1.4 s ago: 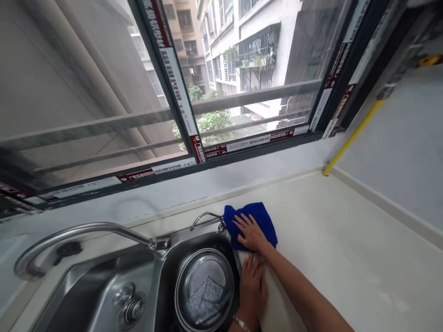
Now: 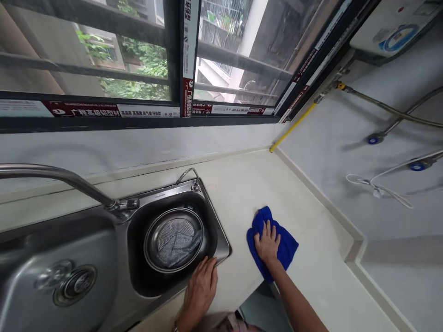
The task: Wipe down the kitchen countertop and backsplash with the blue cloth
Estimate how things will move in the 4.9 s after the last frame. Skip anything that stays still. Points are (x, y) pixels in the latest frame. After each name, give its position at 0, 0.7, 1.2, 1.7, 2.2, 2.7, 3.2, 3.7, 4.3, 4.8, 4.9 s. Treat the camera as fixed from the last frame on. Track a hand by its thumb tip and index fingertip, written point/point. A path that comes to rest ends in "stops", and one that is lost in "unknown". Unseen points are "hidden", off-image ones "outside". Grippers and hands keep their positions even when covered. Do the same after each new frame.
blue cloth: (271, 243) (243, 241) (304, 267) (294, 263) (234, 283) outside (210, 313) (277, 252) outside stops
left hand: (213, 271)/(216, 259) (210, 266)/(211, 254) (189, 284)/(188, 267) unknown
right hand: (258, 234)/(262, 222) (235, 251)/(227, 234) (294, 265)/(292, 248) (280, 256)/(281, 241) (217, 298)/(217, 269) outside outside (274, 261)/(270, 244) outside/(342, 321) outside/(341, 322) outside/(341, 321)

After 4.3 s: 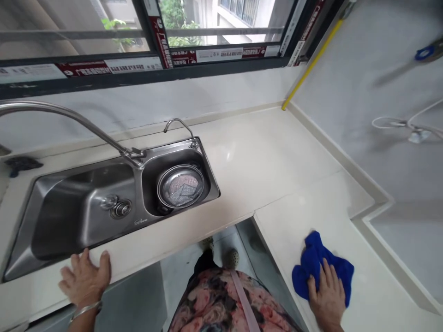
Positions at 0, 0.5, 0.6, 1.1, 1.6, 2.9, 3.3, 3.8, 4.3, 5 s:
blue cloth: (323, 271) (323, 270) (323, 270) (326, 268) (328, 269) (331, 270) (331, 276) outside (353, 296) (306, 232)
left hand: (103, 253)/(86, 248) (166, 215)/(160, 202) (195, 204)/(193, 191) (230, 200)/(229, 186) (231, 200)/(229, 185) (233, 199)/(229, 184) (234, 199)/(230, 183) (237, 207)/(230, 186) (234, 212)/(232, 192) (234, 207)/(232, 192)
right hand: (312, 281)/(322, 263) (313, 279)/(319, 262) (313, 278)/(319, 262) (317, 276)/(323, 261) (318, 276)/(324, 261) (321, 275)/(329, 260) (317, 278)/(327, 263) outside (320, 288)/(341, 273) (290, 234)/(298, 219)

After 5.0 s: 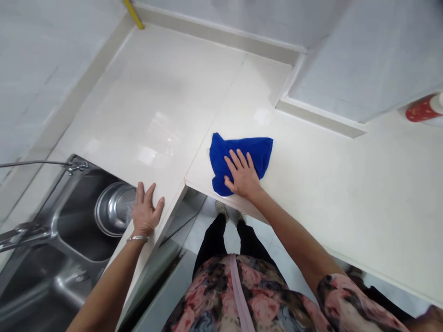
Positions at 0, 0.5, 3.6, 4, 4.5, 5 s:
blue cloth: (239, 162) (276, 181) (325, 210) (354, 187) (267, 126) (266, 120)
right hand: (226, 177)/(226, 157) (263, 193)/(262, 175) (311, 207)/(327, 195) (337, 171)/(363, 176) (248, 124)/(269, 112) (265, 127)/(258, 114)

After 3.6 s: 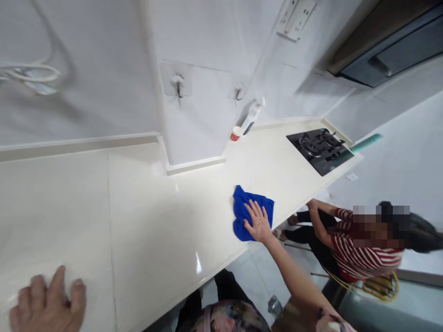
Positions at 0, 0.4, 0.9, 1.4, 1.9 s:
blue cloth: (252, 213) (249, 187) (177, 195) (172, 192) (209, 186)
right hand: (246, 219)/(245, 204) (237, 186)/(247, 179) (159, 206)/(170, 185) (176, 197)/(163, 193) (219, 179)/(214, 179)

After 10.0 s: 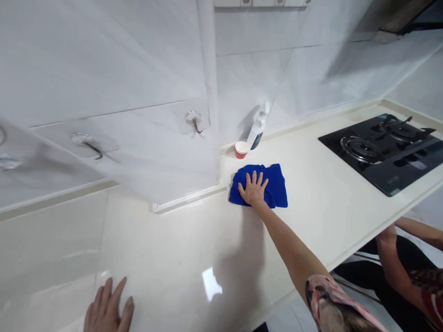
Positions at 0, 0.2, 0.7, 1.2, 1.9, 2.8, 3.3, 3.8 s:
blue cloth: (259, 185) (256, 194) (215, 253) (207, 312) (270, 286) outside outside outside
right hand: (240, 184)/(248, 173) (236, 197)/(241, 184) (190, 267)/(196, 241) outside/(187, 323) (259, 325)/(252, 301) outside outside outside

